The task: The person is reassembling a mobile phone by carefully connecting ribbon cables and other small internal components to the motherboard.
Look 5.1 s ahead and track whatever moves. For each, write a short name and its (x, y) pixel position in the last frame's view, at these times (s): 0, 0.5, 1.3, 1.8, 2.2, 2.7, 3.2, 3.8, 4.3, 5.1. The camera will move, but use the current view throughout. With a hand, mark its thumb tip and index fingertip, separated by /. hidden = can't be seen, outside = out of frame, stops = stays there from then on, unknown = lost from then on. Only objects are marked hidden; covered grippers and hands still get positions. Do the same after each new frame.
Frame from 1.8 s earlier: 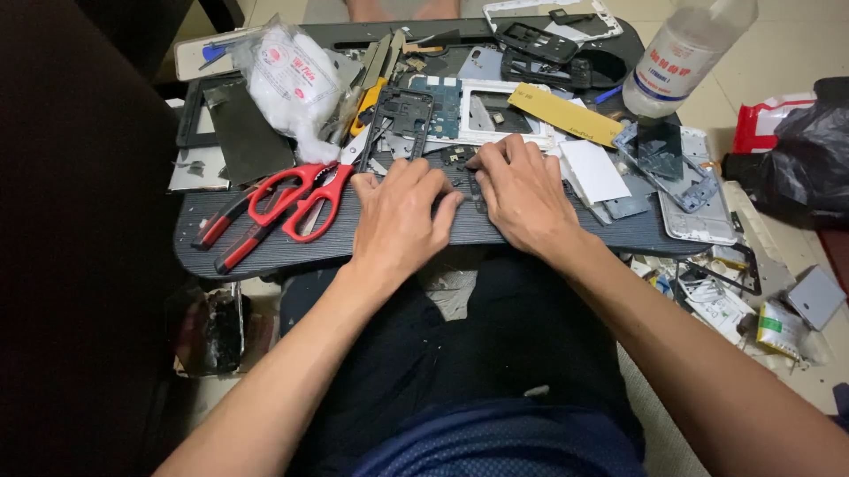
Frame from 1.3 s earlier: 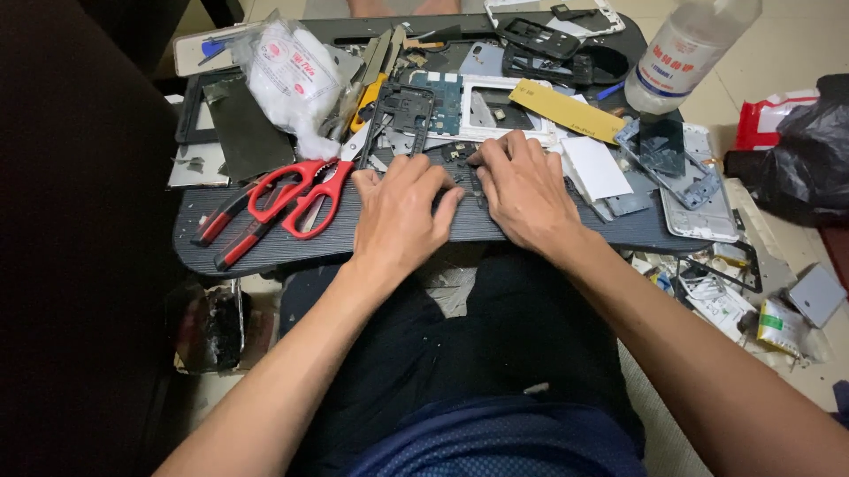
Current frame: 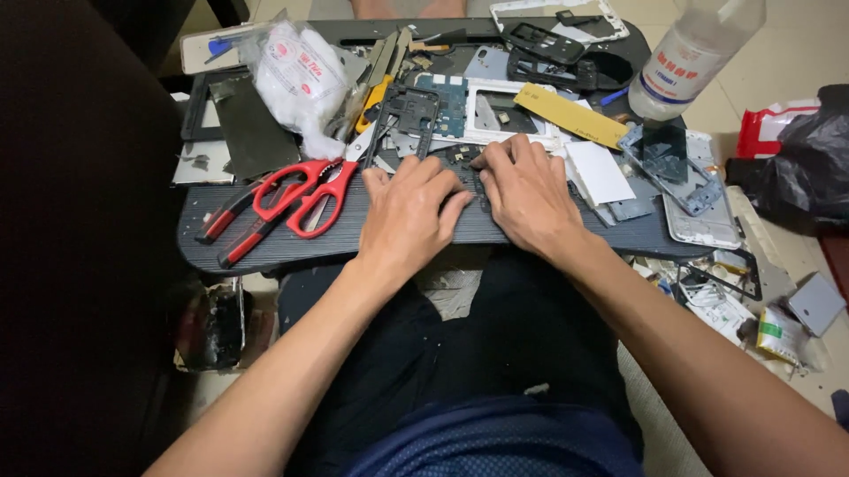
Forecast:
right hand: (482, 173)/(481, 167) (483, 173)/(490, 170) (487, 197)/(490, 189) stops

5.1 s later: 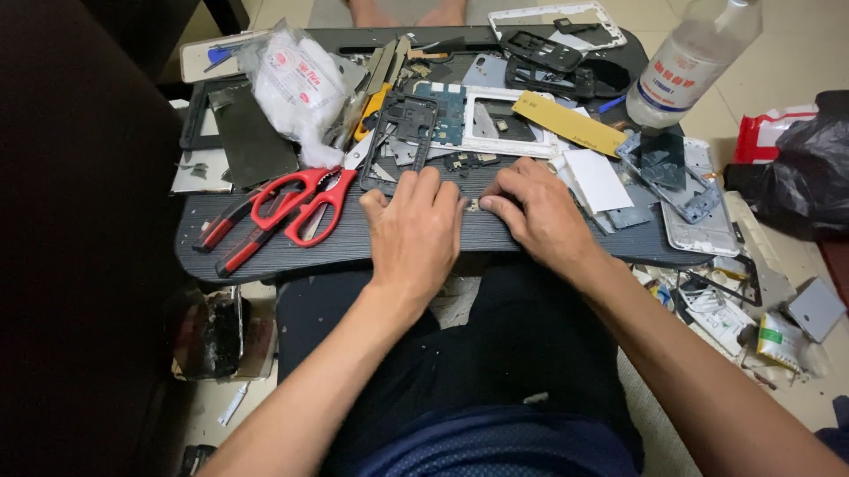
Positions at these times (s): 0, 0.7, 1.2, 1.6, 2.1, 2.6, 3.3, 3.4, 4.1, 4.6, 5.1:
right hand: (484, 200)/(490, 198) (484, 200)/(492, 198) (482, 205)/(501, 206) (483, 207)/(499, 214) stops

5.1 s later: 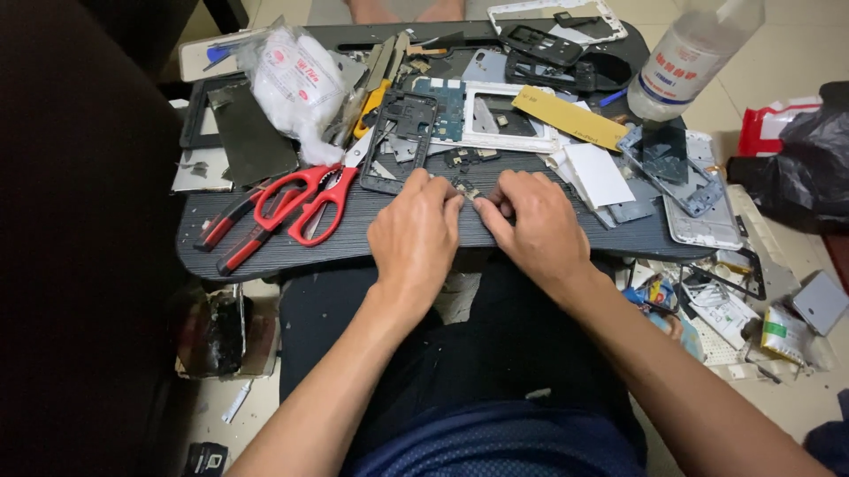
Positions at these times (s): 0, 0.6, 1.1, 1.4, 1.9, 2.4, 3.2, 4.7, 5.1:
right hand: (481, 204)/(497, 210) (482, 204)/(498, 210) (482, 202)/(496, 209) (480, 203)/(496, 209) (479, 202)/(495, 209) (479, 200)/(494, 208) (479, 203)/(491, 207) (505, 173)/(509, 196) (476, 204)/(483, 199)

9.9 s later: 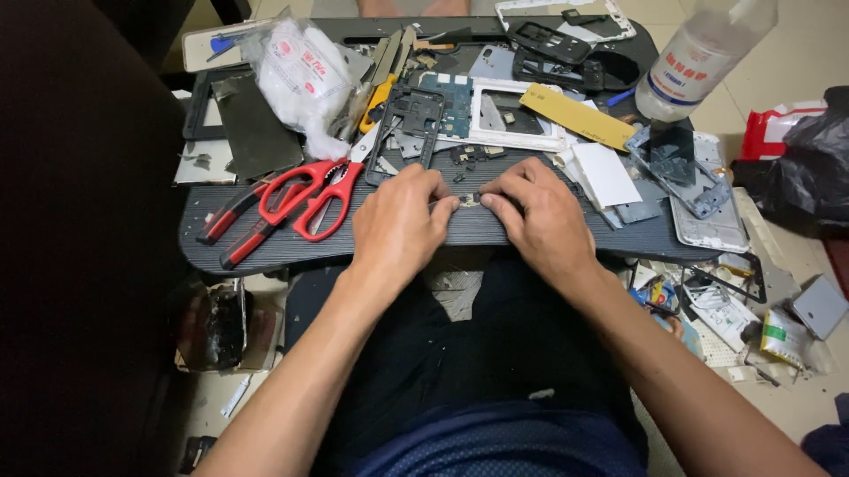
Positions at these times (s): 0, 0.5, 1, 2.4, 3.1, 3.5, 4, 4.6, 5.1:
left hand: (449, 203)/(442, 207) (452, 203)/(441, 207) (453, 199)/(443, 202) (460, 197)/(453, 196) (460, 195)/(450, 196) (459, 194)/(451, 200) (460, 195)/(451, 197) (463, 192)/(454, 196) (463, 183)/(457, 177)
right hand: (486, 200)/(485, 196) (486, 198)/(486, 193) (488, 197)/(484, 192) (490, 195)/(495, 193) (490, 198)/(494, 194) (491, 197)/(494, 193) (491, 196)/(494, 192) (490, 195)/(493, 192) (497, 197)/(511, 189)

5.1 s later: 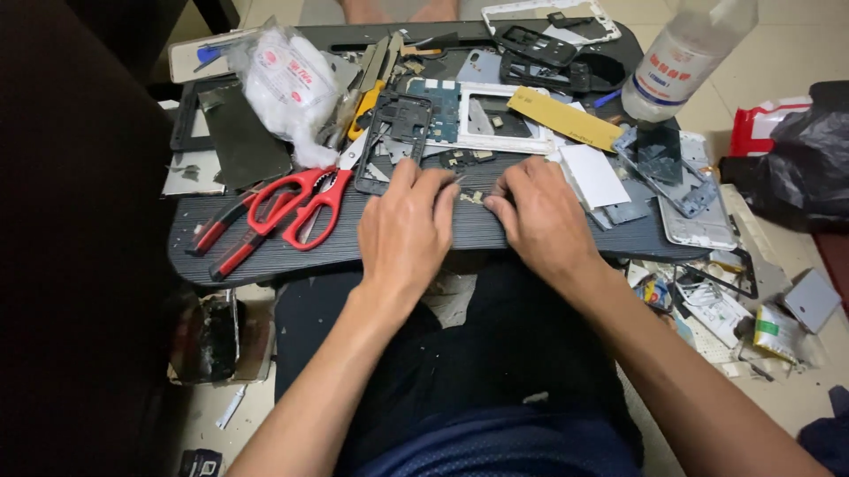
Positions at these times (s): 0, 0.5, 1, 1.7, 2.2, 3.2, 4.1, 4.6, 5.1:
small phone circuit board: (472, 197) (491, 195) stops
metal tweezers: (454, 180) (461, 168) (479, 175) (520, 161) stops
left hand: (453, 189)/(447, 183) (473, 183)/(461, 167) (472, 191)/(471, 183) (467, 177)/(463, 182) stops
right hand: (488, 202)/(502, 194) (501, 209)/(507, 176) (498, 177)/(488, 180) (507, 175)/(516, 198) stops

